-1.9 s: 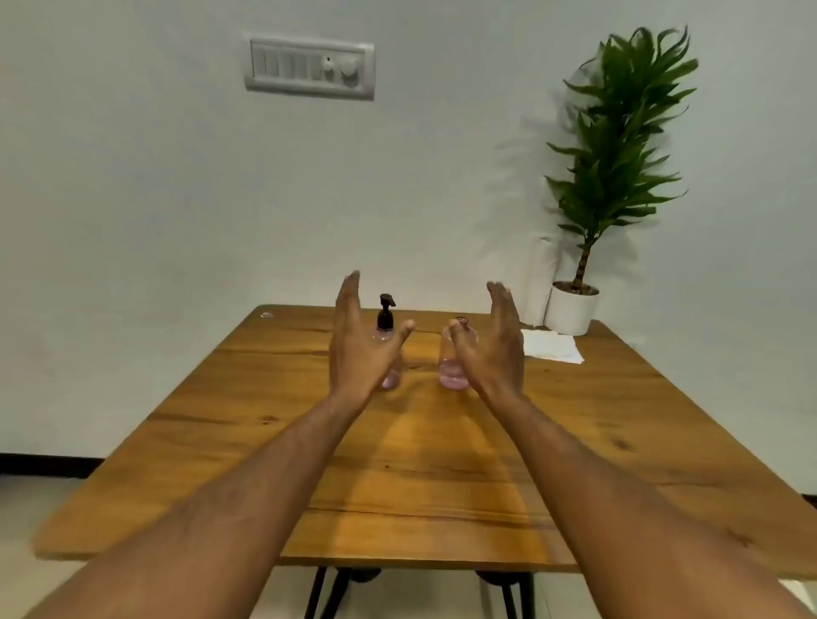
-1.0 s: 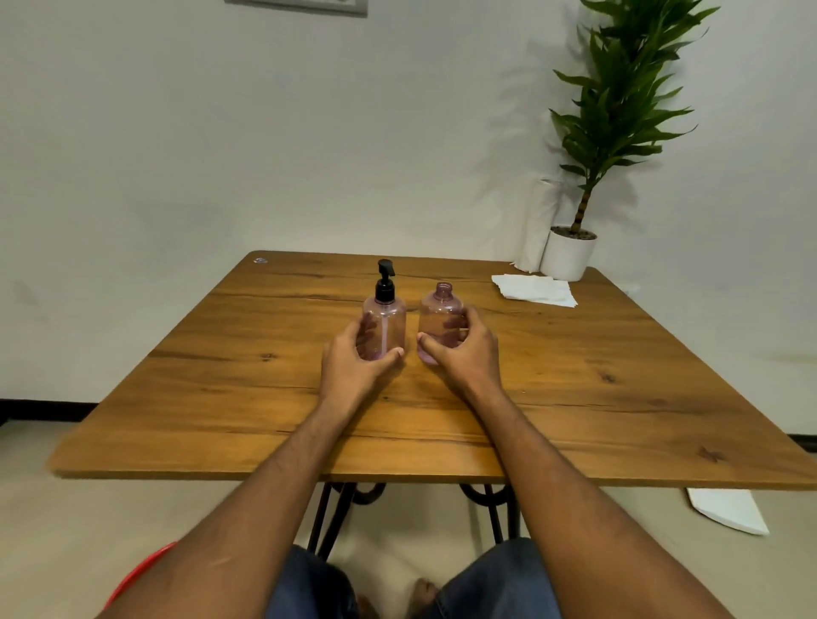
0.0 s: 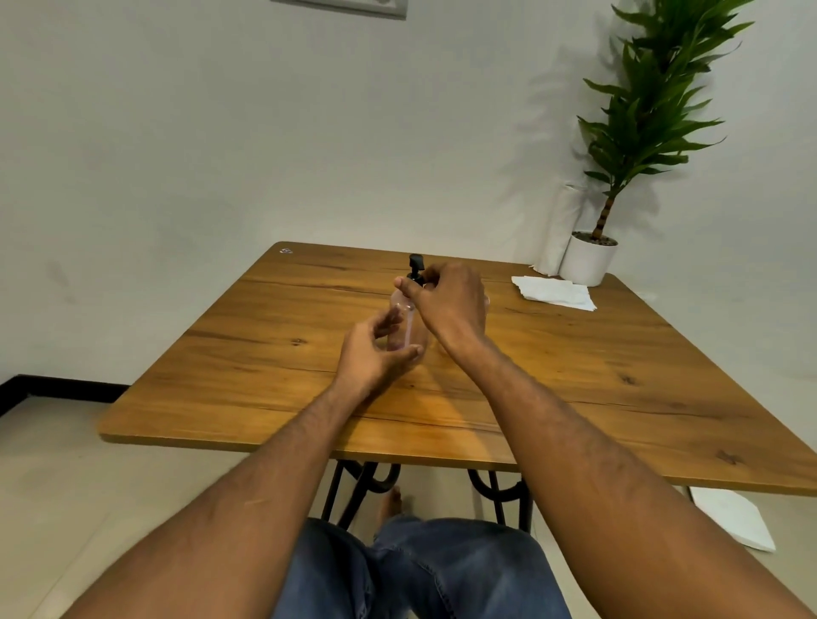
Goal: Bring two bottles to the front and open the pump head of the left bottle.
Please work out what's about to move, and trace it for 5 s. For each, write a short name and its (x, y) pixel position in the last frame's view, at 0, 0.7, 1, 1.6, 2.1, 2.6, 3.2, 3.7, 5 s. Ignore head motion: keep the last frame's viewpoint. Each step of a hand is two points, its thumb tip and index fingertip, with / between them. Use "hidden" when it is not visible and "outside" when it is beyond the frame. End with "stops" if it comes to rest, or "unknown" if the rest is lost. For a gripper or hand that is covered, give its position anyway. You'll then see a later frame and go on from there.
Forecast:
black pump head: (416, 269) (416, 269) (415, 273) (412, 272) (415, 273) (416, 273) (415, 271) (416, 269) (552, 196)
left hand: (418, 350)/(393, 309) (419, 350)/(395, 308) (418, 350)/(394, 308) (418, 348)/(393, 306) (415, 350)/(392, 307) (415, 348)/(393, 306) (419, 349)/(396, 305) (420, 350)/(396, 307) (436, 336)/(399, 276)
right hand: (399, 276)/(414, 284) (390, 281)/(419, 256) (413, 291)/(429, 244) (411, 292)/(427, 242) (412, 295)/(433, 241) (413, 297)/(455, 228) (398, 285)/(432, 243) (404, 277)/(419, 265) (527, 192)/(543, 195)

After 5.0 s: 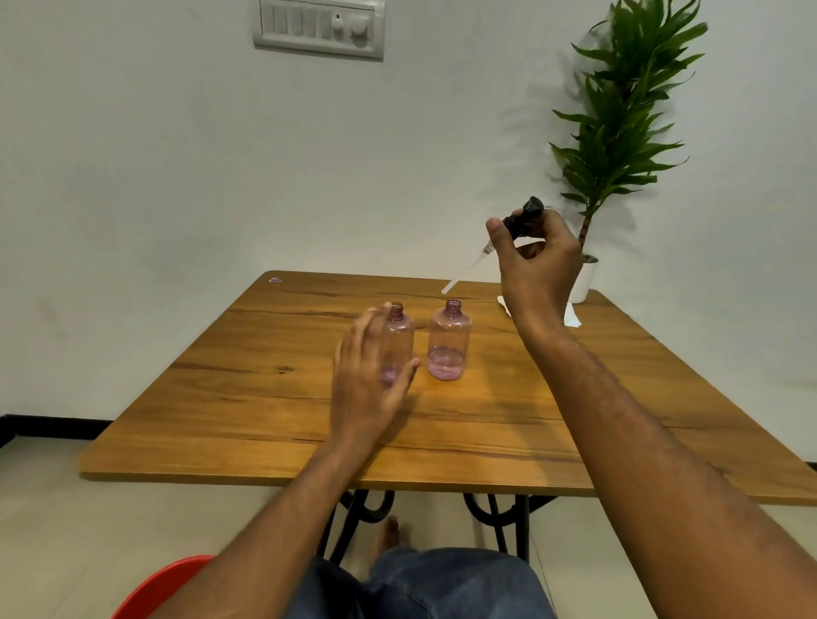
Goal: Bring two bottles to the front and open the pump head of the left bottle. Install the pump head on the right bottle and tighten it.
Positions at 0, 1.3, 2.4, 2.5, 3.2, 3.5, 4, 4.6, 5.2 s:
black pump head: (521, 219) (472, 288) (467, 300) (469, 298) stops
left hand: (418, 359)/(379, 302) (479, 364)/(448, 327) (467, 366)/(447, 327) stops
right hand: (496, 217)/(513, 219) (456, 302)/(464, 292) (465, 317)/(458, 309) (471, 309)/(466, 303) (463, 309)/(480, 303) (471, 310)/(469, 300) (465, 310)/(473, 301) (473, 306)/(480, 292) (467, 307)/(469, 301)

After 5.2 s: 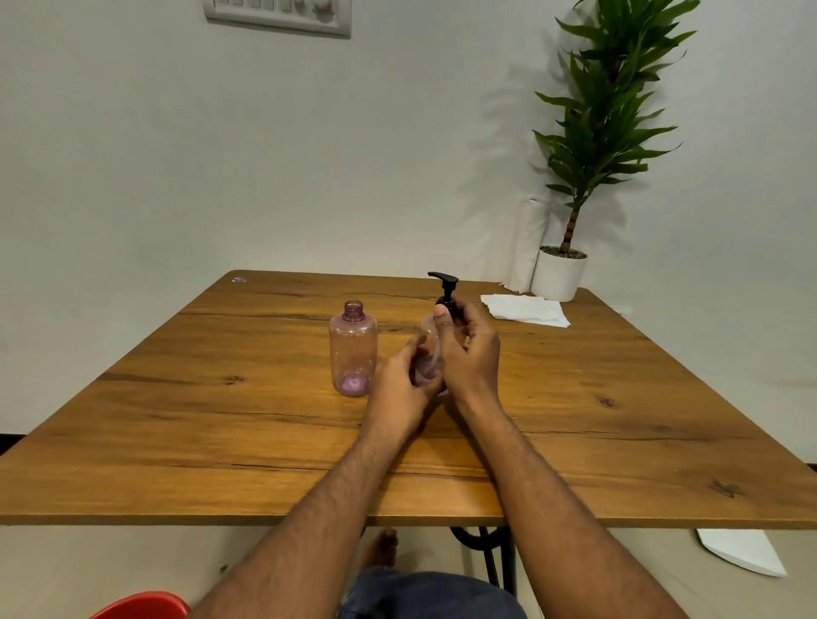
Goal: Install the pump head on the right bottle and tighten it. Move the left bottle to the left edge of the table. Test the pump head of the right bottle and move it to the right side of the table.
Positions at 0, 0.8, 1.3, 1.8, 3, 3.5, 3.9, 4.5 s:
translucent pink bottle: (354, 352) (354, 352) (354, 352) (354, 352) (63, 410) stops
left hand: (441, 375)/(422, 330) (440, 377)/(421, 329) (439, 379)/(427, 333) (443, 376)/(410, 320) outside/(18, 387) (232, 385)/(215, 338) (328, 389)/(316, 353) (325, 390)/(316, 358)
right hand: (441, 305)/(444, 299) (437, 301)/(438, 299) (435, 299)/(445, 299) (426, 304)/(447, 291) (68, 445)/(104, 365) (360, 331)/(383, 294) (421, 332)/(480, 270) (413, 328)/(449, 280)

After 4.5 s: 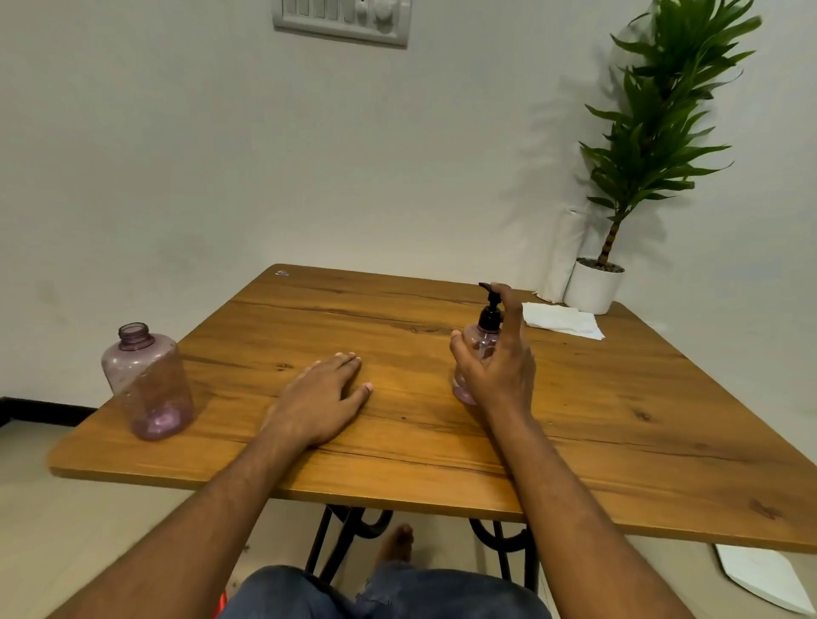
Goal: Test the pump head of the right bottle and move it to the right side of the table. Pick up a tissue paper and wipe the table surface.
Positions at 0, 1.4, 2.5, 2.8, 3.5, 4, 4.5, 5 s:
translucent pink bottle: (475, 364) (474, 365) (623, 382) (776, 439) (784, 442) stops
black pump head: (492, 309) (493, 309) (654, 328) outside outside stops
white tissue paper: (563, 319) (563, 319) (563, 319) (563, 319) (563, 319) (548, 314) stops
left hand: (371, 382)/(360, 351) (370, 382)/(361, 352) (612, 339)/(639, 376) (779, 385)/outside (402, 352)/(413, 349) (397, 345)/(405, 341) stops
right hand: (458, 329)/(497, 285) (459, 333)/(497, 290) (608, 367)/(662, 347) (754, 420)/outside (550, 341)/(551, 336) (535, 319)/(540, 316) (530, 309)/(536, 310) (523, 322)/(530, 318)

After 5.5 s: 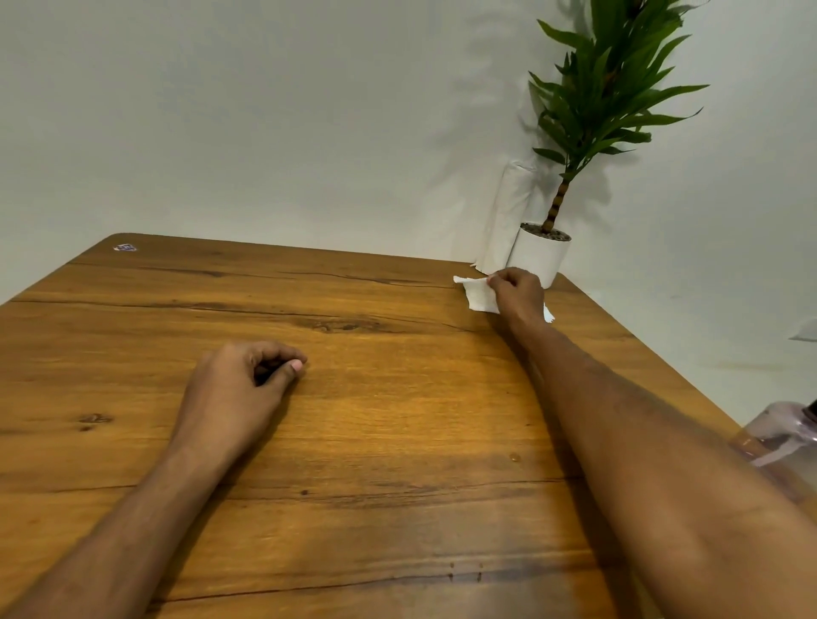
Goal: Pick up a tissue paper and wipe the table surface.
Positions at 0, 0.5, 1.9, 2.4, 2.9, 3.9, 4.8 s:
white tissue paper: (492, 296) (408, 303) (322, 311) (385, 306) (397, 369) (249, 426) (505, 414)
left hand: (293, 363)/(303, 351) (281, 335)/(295, 334) (183, 399)/(166, 320) (184, 401)/(155, 318) (183, 405)/(177, 336) (176, 393)/(188, 356) (187, 404)/(200, 366)
right hand: (496, 277)/(493, 278) (423, 291)/(422, 298) (292, 316)/(299, 299) (363, 305)/(372, 294) (379, 381)/(373, 354) (192, 466)/(199, 412) (453, 413)/(464, 383)

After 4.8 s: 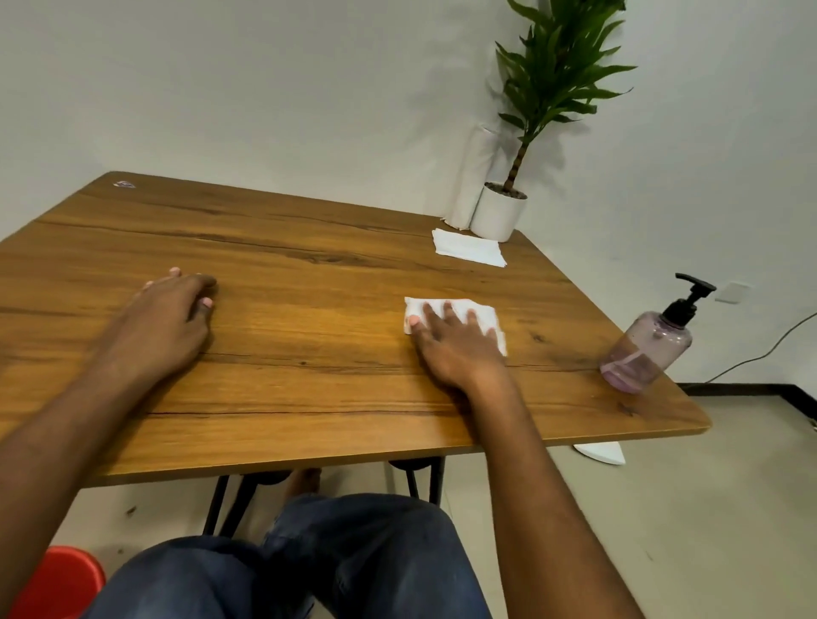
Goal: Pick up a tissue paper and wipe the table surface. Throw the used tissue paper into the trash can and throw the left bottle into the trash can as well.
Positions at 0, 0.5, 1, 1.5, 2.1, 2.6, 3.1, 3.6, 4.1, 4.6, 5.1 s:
white tissue paper: (454, 322) (472, 315) (260, 274) (237, 241) (362, 299) (303, 358) (240, 416) outside outside outside outside
left hand: (205, 304)/(212, 279) (214, 296)/(215, 281) (124, 239)/(165, 246) (154, 236)/(188, 255) (211, 254)/(217, 266) (299, 363)/(287, 342) (227, 400)/(223, 395) outside outside outside outside
right hand: (414, 317)/(426, 302) (431, 306)/(450, 291) (241, 292)/(237, 275) (218, 243)/(224, 237) (351, 312)/(331, 288) (347, 339)/(342, 320) (277, 399)/(269, 392) outside outside outside outside

